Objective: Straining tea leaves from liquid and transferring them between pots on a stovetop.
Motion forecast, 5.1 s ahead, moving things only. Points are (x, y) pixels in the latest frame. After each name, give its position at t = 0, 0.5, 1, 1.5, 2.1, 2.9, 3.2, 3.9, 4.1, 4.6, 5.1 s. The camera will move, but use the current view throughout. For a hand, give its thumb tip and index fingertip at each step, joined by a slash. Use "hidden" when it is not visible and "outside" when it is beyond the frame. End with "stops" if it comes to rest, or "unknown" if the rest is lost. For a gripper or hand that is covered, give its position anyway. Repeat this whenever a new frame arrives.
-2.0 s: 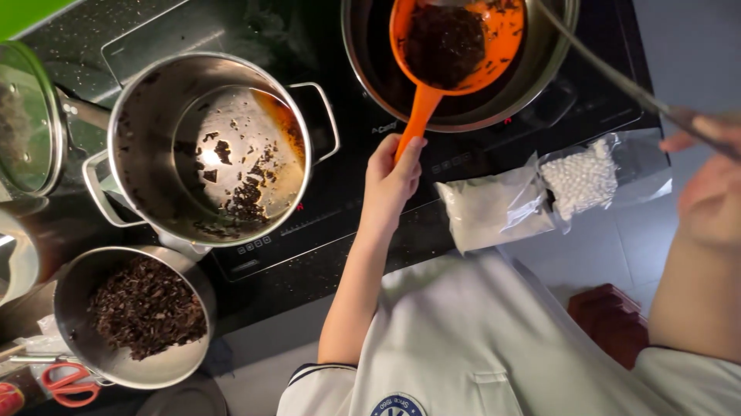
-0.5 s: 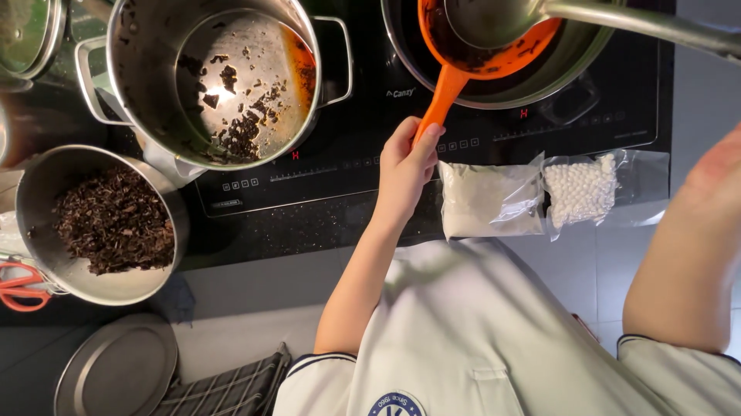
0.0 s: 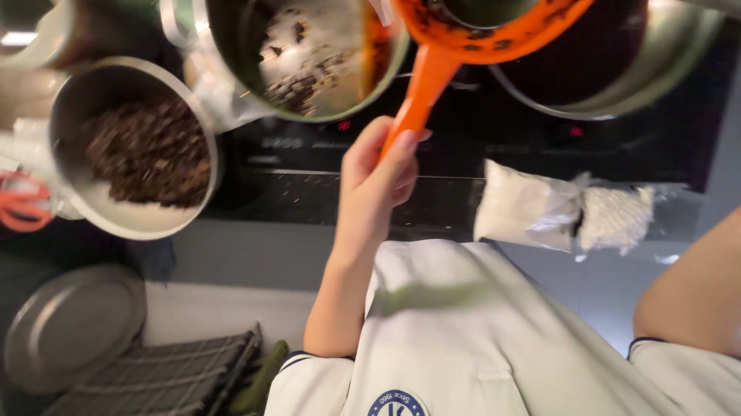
orange plastic strainer: (486, 21) (137, 115) (196, 103) (202, 109) (207, 115) (182, 114) (203, 139) stops
steel ladle: hidden (341, 54) (320, 50) (318, 45) (258, 107) (242, 109) (279, 154) stops
left hand: (407, 137)/(419, 140) (164, 233)/(170, 234) (171, 225)/(147, 202) (170, 225)/(151, 204) (176, 225)/(153, 204) (186, 211)/(120, 192) (230, 202)/(179, 175) (585, 225)/(600, 222) (640, 212)/(651, 210) (620, 193)/(624, 193) (546, 193)/(554, 183)

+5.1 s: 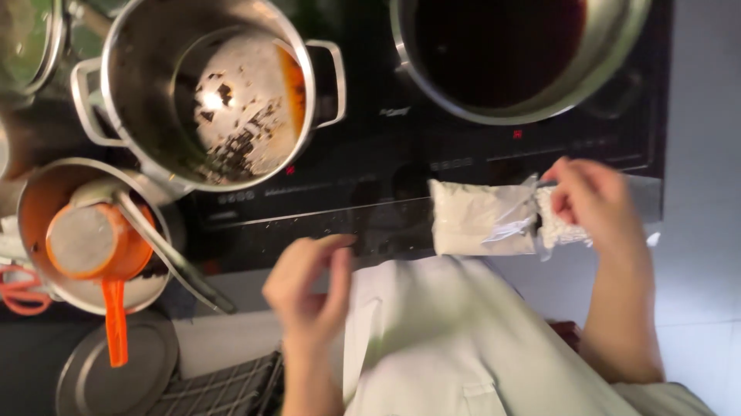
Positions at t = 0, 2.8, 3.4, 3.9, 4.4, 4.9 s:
silver foil pouch: (160, 185) (160, 185) (119, 104) outside (36, 397) outside
right hand: (565, 162)/(548, 178) (420, 64)/(422, 53) (367, 82)/(376, 52) (279, 146)/(273, 132) outside outside

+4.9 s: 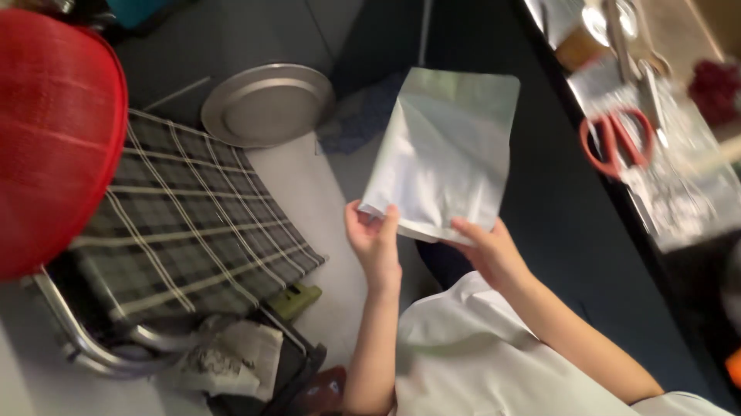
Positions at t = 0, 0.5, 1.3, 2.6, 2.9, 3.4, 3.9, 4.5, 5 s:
orange plastic strainer: (734, 367) (734, 367) (734, 367) (734, 367) (734, 367) outside outside (653, 399) (665, 409)
silver foil pouch: (446, 153) (448, 53) (458, 34) hidden hidden hidden hidden hidden hidden
left hand: (390, 208)/(369, 199) (390, 136)/(374, 124) (450, 224)/(458, 205) outside outside/(505, 406) outside (522, 405)/(512, 394) (515, 382)/(503, 379) (522, 382)/(513, 373)
right hand: (462, 224)/(451, 201) (454, 109)/(464, 95) (486, 132)/(502, 111) outside outside outside outside outside outside

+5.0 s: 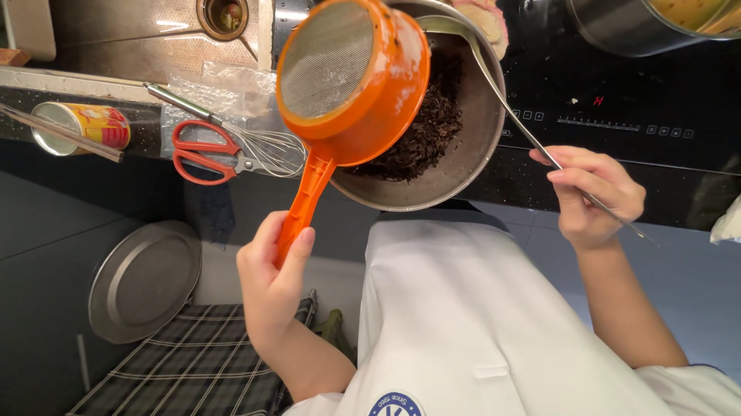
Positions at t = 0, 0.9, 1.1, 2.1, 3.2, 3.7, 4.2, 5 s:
orange plastic strainer: (353, 81) outside outside outside outside outside outside outside
steel ladle: (509, 112) (651, 98) stops
beige and pink cloth: (486, 23) (486, 23) (486, 23) (461, 51) (517, 42) stops
left hand: (310, 227)/(305, 226) (534, 151)/(529, 140) (661, 121)/(625, 120) (471, 40)/(456, 23) (520, 9)/outside (567, 47)/(527, 29) (558, 81)/(519, 63) (556, 98)/(518, 81)
right hand: (550, 166)/(551, 170) (598, 189)/(601, 179) (679, 146)/(648, 123) (697, 116)/(668, 120) (688, 110)/(661, 113) (693, 111)/(661, 117) (701, 111)/(665, 120) (709, 106)/(670, 118)

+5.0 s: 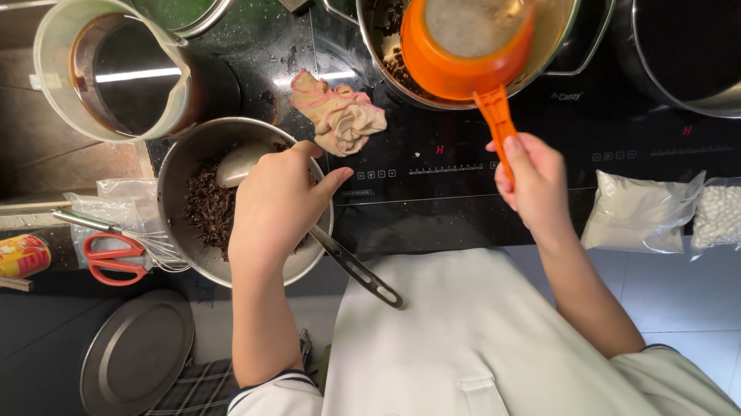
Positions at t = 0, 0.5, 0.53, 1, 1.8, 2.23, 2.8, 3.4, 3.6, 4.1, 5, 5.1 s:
orange plastic strainer: (468, 44) (492, 43) (492, 43) (515, 32) (534, 21) (519, 15) (506, 9) (478, 17) (353, 84) (288, 122) (226, 109) (209, 105)
left hand: (347, 175)/(320, 161) (347, 181)/(319, 167) (348, 181)/(319, 167) (350, 185)/(319, 173) (335, 201)/(312, 190) (324, 216)/(302, 200) (315, 233)/(295, 218) (191, 255)/(193, 252) (168, 270)/(166, 270) (187, 271)/(188, 265) stops
right hand: (514, 139)/(493, 151) (546, 133)/(533, 170) (547, 133)/(535, 171) (505, 136)/(515, 148) (512, 131)/(512, 122) (528, 117)/(496, 126) (489, 130)/(484, 132) (453, 157)/(455, 161) (406, 203)/(408, 203) (366, 225)/(367, 222) (317, 214)/(300, 190) (293, 212)/(272, 188)

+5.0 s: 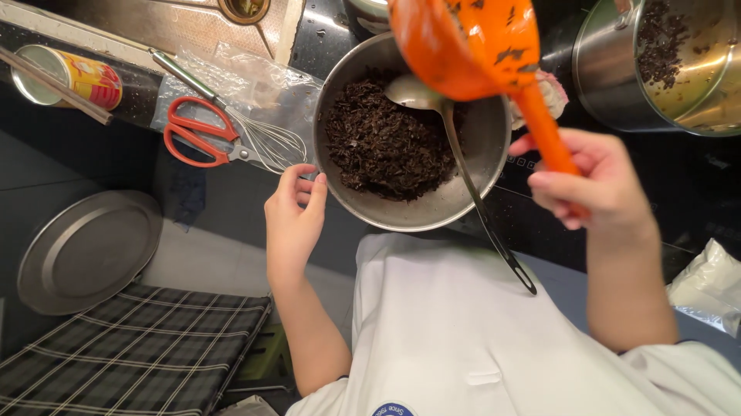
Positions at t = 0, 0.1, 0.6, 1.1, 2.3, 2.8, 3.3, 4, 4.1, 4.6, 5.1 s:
orange plastic strainer: (465, 40) (483, 27) outside outside (505, 89) stops
steel ladle: (465, 173) (465, 173) (465, 173) (465, 173) (461, 163) (513, 201) (530, 204) (521, 237) (529, 251) (540, 232) (545, 170)
steel bowl of tea leaves: (411, 133) (411, 133) (411, 133) (411, 133) (402, 131) (430, 179) (437, 182) (454, 159) (453, 162) (444, 161) (441, 167)
left hand: (324, 176)/(317, 171) (323, 176)/(316, 170) (323, 177)/(316, 172) (322, 175)/(316, 170) (328, 179)/(325, 136) (344, 221)/(336, 152) (353, 227)/(334, 160) (352, 187)/(345, 181) (351, 187)/(345, 182) (354, 206)/(339, 180) (354, 215)/(342, 182)
right hand: (539, 180)/(522, 151) (559, 167)/(536, 135) (465, 75)/(466, 68) (457, 80)/(456, 64) (484, 217)/(484, 202) (555, 251)/(541, 227) (572, 251)/(552, 227) (554, 292)/(546, 286) (567, 304)/(559, 293) (580, 275)/(567, 264) (614, 140)/(576, 177)

